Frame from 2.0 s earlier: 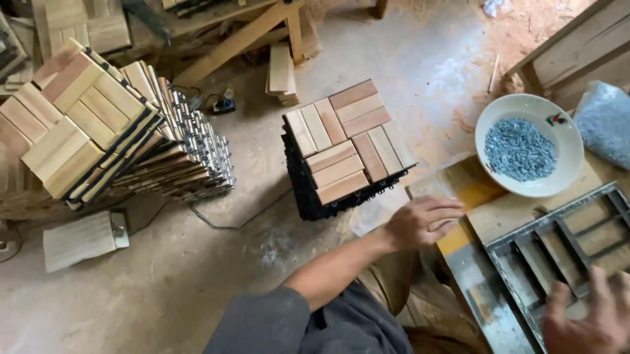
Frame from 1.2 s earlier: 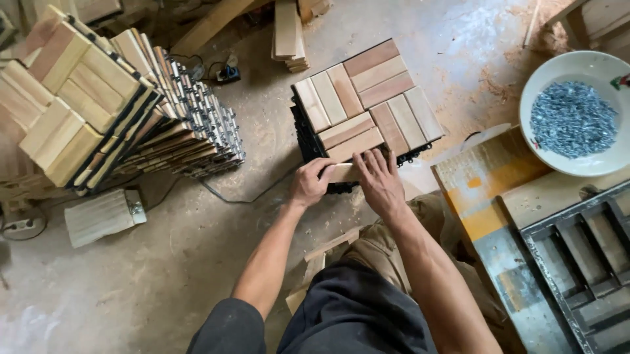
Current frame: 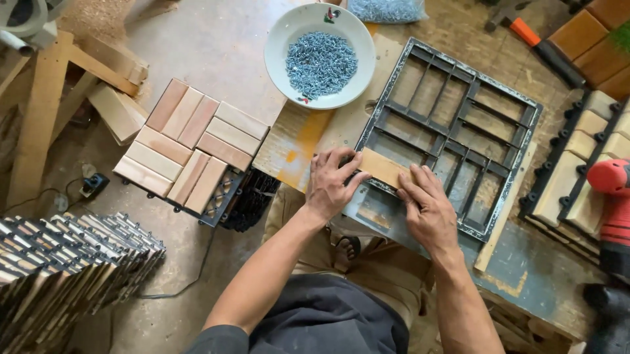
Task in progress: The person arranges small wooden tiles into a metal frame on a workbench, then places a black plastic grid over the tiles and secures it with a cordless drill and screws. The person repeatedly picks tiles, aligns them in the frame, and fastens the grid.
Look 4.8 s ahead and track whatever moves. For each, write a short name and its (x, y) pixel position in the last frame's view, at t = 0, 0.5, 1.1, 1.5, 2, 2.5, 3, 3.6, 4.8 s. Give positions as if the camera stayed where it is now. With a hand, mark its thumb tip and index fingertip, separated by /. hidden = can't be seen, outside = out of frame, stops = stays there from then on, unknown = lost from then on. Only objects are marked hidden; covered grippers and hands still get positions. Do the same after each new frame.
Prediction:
dark-grained wooden slat: (206, 185) (206, 185) (203, 177) (226, 198) (395, 142) (391, 143) (381, 150) stops
pink striped wooden slat: (188, 177) (188, 177) (188, 177) (188, 177) (188, 177) (188, 177) (188, 177) (193, 172) (397, 125)
left hand: (370, 175)/(361, 155) (351, 179)/(347, 163) (207, 191)/(202, 188) (218, 188)/(222, 183) (382, 134)/(381, 118) (387, 175)/(384, 128) (378, 198)/(375, 141) (206, 190)/(181, 180) (259, 202)/(255, 197)
right hand: (398, 192)/(400, 174) (402, 191)/(403, 174) (244, 207)/(226, 198) (250, 199)/(235, 187) (403, 160)/(407, 142) (394, 162)/(405, 137) (383, 171)/(411, 138) (227, 206)/(210, 180) (404, 136)/(398, 123)

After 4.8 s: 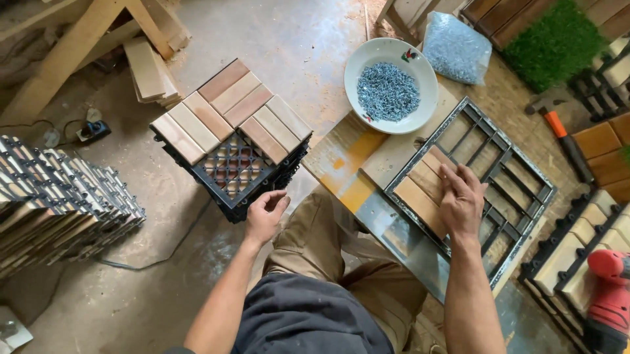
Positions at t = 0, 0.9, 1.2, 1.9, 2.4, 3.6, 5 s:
pale cream wooden slat: (177, 139) (178, 139) (165, 137) (344, 166) (478, 221) stops
left hand: (289, 199)/(285, 193) (210, 161)/(191, 143) (189, 153)/(178, 139) (337, 170)/(325, 146) (468, 211)/(486, 198) (455, 237)/(468, 203) (258, 168)/(244, 143)
right hand: (446, 179)/(444, 165) (245, 195)/(234, 173) (231, 191)/(220, 165) (364, 192)/(359, 177) (458, 229)/(475, 226) (549, 205)/(588, 200) (267, 164)/(278, 137)

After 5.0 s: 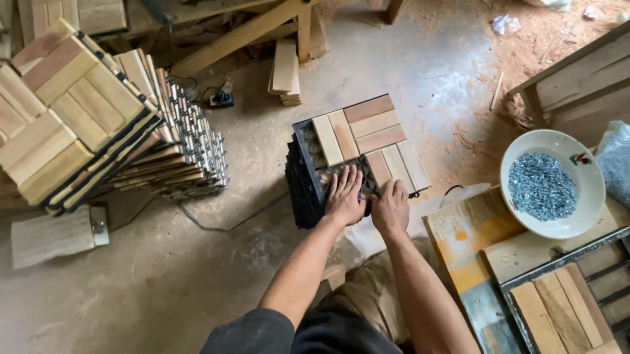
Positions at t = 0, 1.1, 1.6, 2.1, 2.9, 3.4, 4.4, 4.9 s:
brown wooden slat: (380, 172) (531, 307) outside outside stops
beige wooden slat: (398, 169) (398, 169) (398, 169) (398, 169) (398, 169) (398, 169) (373, 192) (410, 249)
black plastic grid: (360, 160) (360, 160) (360, 160) (360, 160) (360, 160) (360, 160) (349, 189) (346, 192)
left hand: (364, 200)/(360, 172) (510, 284)/(524, 255) outside outside outside/(582, 338) (373, 186)/(364, 165) (353, 218)/(343, 207) (394, 219)/(389, 207)
right hand: (370, 198)/(392, 178) (507, 321)/(552, 317) outside outside outside (372, 225)/(389, 202) (371, 218)/(380, 211) (397, 263)/(415, 245)

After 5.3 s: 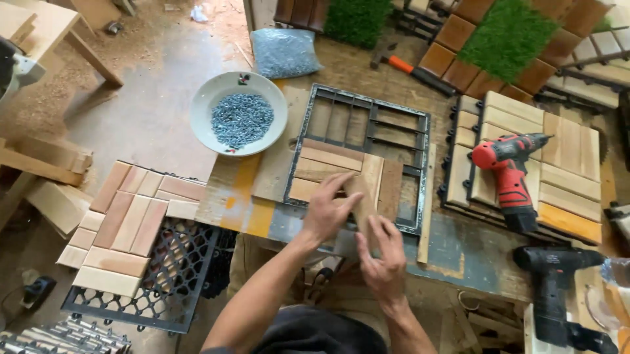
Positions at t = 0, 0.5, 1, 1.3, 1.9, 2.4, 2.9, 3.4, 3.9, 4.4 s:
beige wooden slat: (362, 205) (415, 189) (405, 201) stops
pale wooden slat: (182, 209) (182, 209) (182, 209) (182, 209) (182, 210) (194, 254) (380, 161) (394, 151) (399, 151) (390, 150)
left hand: (362, 195)/(354, 173) (418, 179)/(414, 162) (389, 200)/(395, 181) (257, 223)/(258, 207) (191, 254)/(161, 241) (186, 235)/(173, 226) (371, 159)/(360, 136) (383, 149)/(373, 133) (389, 162)/(387, 141) (359, 227)/(354, 190)
right hand: (358, 238)/(371, 217) (383, 216)/(410, 199) (353, 235)/(387, 203) (260, 260)/(258, 233) (212, 225)/(198, 205) (212, 283)/(210, 238) (397, 176)/(398, 157) (402, 160)/(407, 145) (388, 165)/(408, 145) (355, 187)/(381, 166)

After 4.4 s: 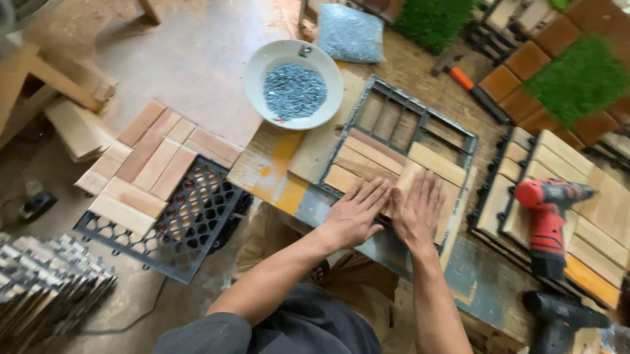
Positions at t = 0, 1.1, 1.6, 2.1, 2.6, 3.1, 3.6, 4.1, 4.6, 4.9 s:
pale yellowish wooden slat: (122, 214) (134, 208) (245, 188) (447, 161) (443, 142) stops
orange-tan wooden slat: (135, 198) (135, 198) (135, 198) (135, 198) (135, 198) (135, 198) (135, 198) (139, 195) (156, 194) (208, 189)
left hand: (384, 229)/(390, 192) (155, 209)/(142, 211) (236, 204)/(239, 185) (424, 166)/(434, 143) (434, 156)/(425, 133) (425, 168)/(424, 139) (320, 216)/(321, 199) (173, 203)/(140, 203) (161, 214)/(153, 199) (183, 203)/(186, 187)
right hand: (393, 190)/(421, 175) (194, 247)/(181, 222) (251, 200)/(260, 160) (448, 180)/(461, 159) (446, 157)/(449, 145) (425, 156)/(451, 143) (327, 197)/(346, 173) (184, 236)/(175, 213) (155, 203)/(173, 172) (221, 203)/(223, 177)

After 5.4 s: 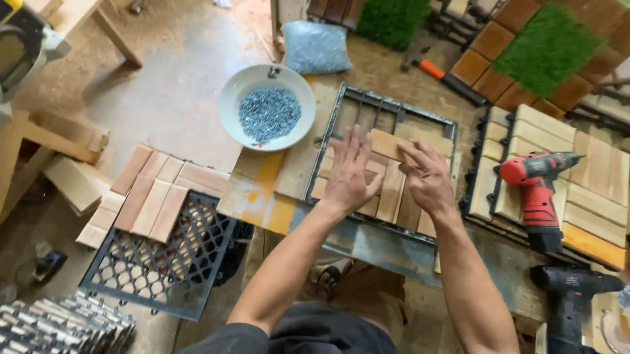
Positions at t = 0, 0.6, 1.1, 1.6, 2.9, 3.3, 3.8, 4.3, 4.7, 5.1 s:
orange-tan wooden slat: (393, 147) (421, 115) (426, 119) stops
pinkish brown wooden slat: (168, 213) (168, 213) (168, 213) (168, 213) (157, 217) (165, 228) (258, 184) (354, 110) (350, 103) (347, 103)
left hand: (382, 174)/(371, 136) (414, 173)/(395, 138) (413, 170)/(394, 136) (410, 187)/(398, 143) (156, 231)/(154, 230) (173, 254)/(155, 247) (263, 226)/(252, 212) (354, 182)/(330, 149) (358, 175)/(332, 140) (364, 172)/(339, 134)
right hand: (402, 165)/(401, 145) (424, 125)/(421, 117) (407, 111)/(410, 100) (399, 134)/(409, 118) (174, 238)/(151, 219) (170, 229)/(172, 203) (278, 183)/(261, 164) (341, 116)/(357, 103) (330, 116)/(348, 115) (336, 126)/(344, 113)

